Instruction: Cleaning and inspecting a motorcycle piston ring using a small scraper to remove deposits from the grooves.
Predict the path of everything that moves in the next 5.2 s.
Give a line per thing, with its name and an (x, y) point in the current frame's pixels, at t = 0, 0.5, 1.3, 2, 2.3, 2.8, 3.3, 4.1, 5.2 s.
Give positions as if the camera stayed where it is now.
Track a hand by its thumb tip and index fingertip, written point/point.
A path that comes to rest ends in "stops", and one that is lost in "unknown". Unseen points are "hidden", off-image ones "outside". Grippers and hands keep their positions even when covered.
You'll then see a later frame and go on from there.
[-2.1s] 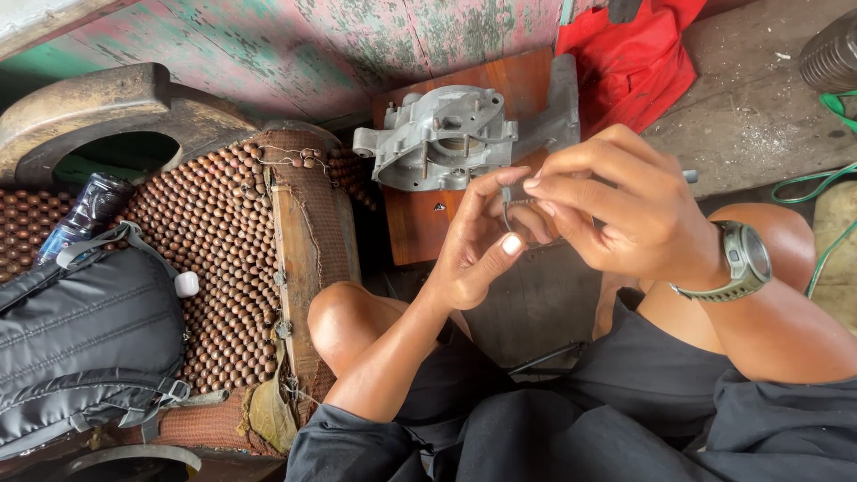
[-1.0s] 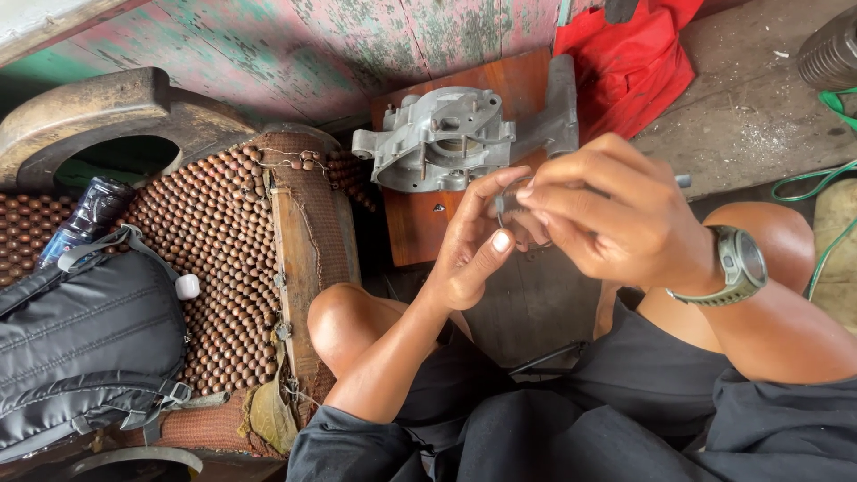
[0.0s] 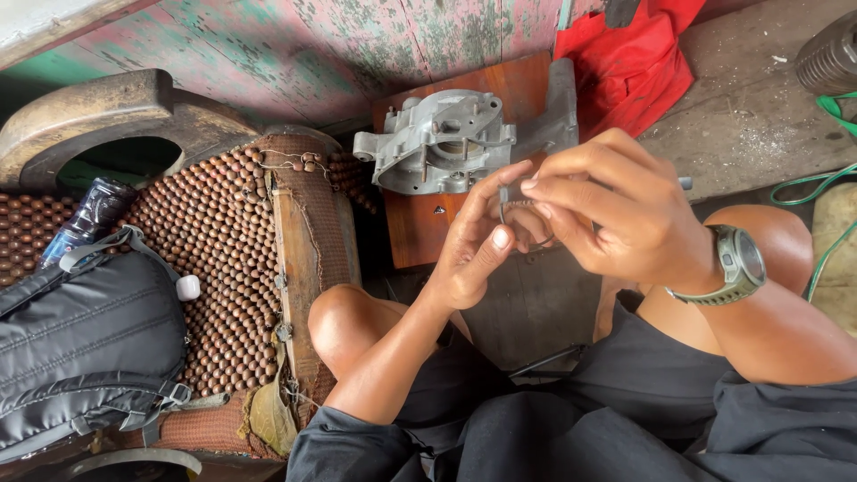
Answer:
right hand: (540, 193)/(534, 191) (540, 193)/(534, 189) (535, 197)/(532, 197) (542, 192)/(536, 190) (539, 191)/(534, 189) (537, 216)/(529, 208) stops

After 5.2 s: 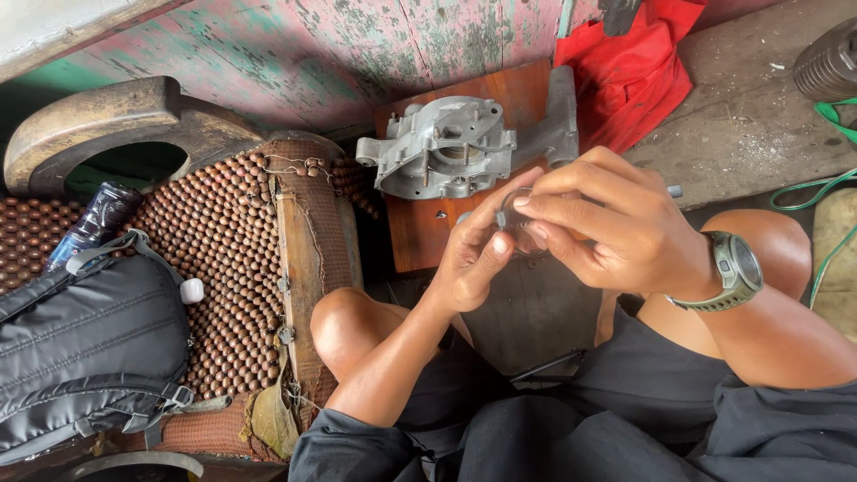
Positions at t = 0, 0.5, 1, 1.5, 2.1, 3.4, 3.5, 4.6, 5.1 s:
left hand: (508, 238)/(531, 174) (500, 237)/(536, 175) (502, 240)/(535, 178) (504, 238)/(530, 173) (505, 240)/(518, 161) (520, 247)/(517, 173) (514, 243)/(510, 167) (529, 248)/(513, 178) (529, 250)/(513, 179)

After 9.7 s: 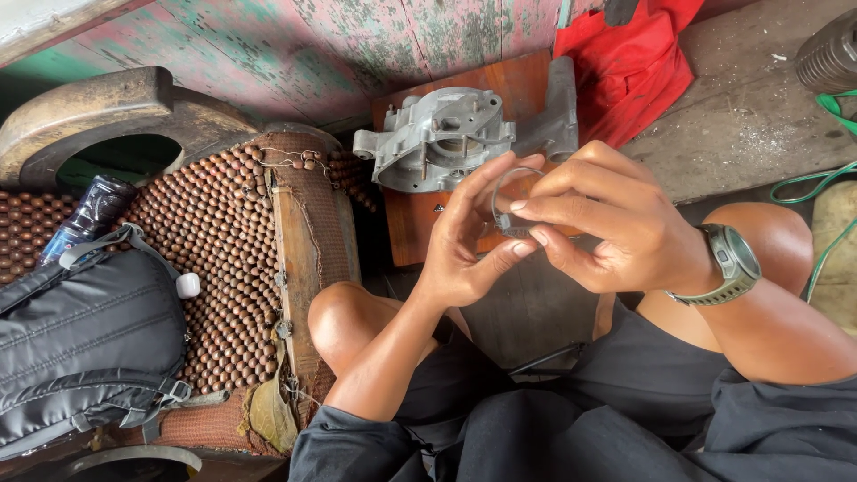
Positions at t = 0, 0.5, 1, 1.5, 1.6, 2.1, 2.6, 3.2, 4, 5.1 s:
small metal scraper: (530, 222) (530, 222) (528, 221) (530, 214) (529, 220) (530, 210) (527, 217) (526, 214) (533, 197) (533, 196)
left hand: (532, 243)/(510, 160) (538, 247)/(524, 166) (532, 243)/(513, 163) (539, 251)/(522, 177) (533, 243)/(517, 169) (540, 244)/(522, 172) (540, 241)/(521, 165) (543, 245)/(520, 160) (544, 246)/(525, 162) (544, 242)/(521, 156)
right hand: (537, 225)/(524, 211) (536, 226)/(517, 210) (535, 224)/(526, 213) (536, 214)/(530, 207) (535, 220)/(520, 209) (536, 214)/(524, 195) (535, 220)/(520, 206) (532, 218)/(517, 201) (540, 196)/(526, 181) (535, 202)/(527, 181)

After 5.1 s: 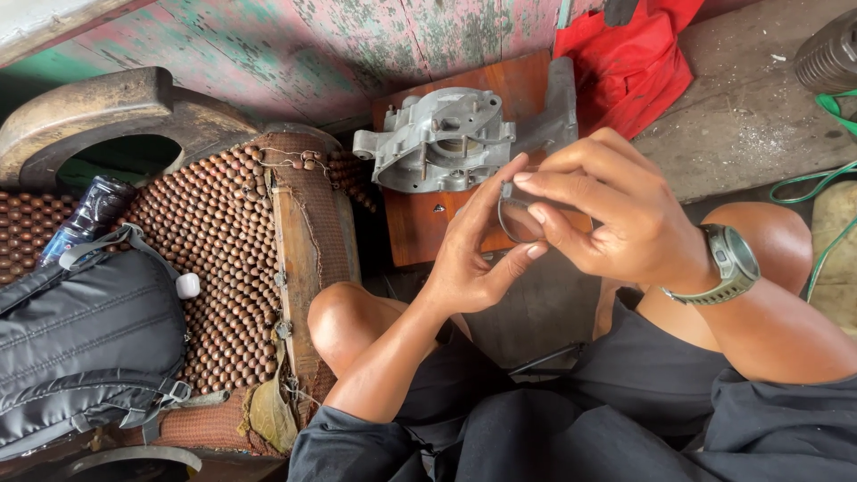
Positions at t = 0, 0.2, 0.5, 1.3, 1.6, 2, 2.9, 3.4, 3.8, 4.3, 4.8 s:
left hand: (543, 242)/(520, 157) (543, 242)/(517, 155) (539, 241)/(510, 151) (533, 239)/(496, 175) (534, 242)/(495, 179) (536, 247)/(498, 179) (512, 229)/(514, 156) (513, 235)/(517, 161) (516, 234)/(515, 158) (524, 237)/(517, 155) (528, 240)/(515, 155)

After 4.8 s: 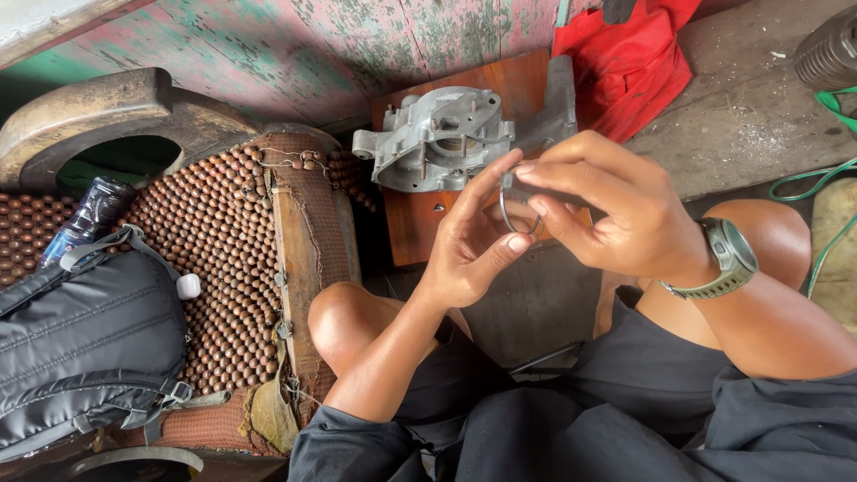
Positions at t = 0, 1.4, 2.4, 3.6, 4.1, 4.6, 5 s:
small metal scraper: (533, 190) (529, 203) (529, 195) (530, 202) (531, 205) (534, 196) (532, 208)
left hand: (528, 239)/(514, 154) (507, 225)/(514, 159) (513, 231)/(514, 159) (517, 236)/(515, 166) (519, 240)/(521, 168) stops
right hand: (539, 198)/(525, 174) (535, 210)/(521, 187) (536, 205)/(524, 177) (532, 215)/(520, 183) (533, 216)/(521, 188) (535, 206)/(524, 178) (533, 215)/(521, 187)

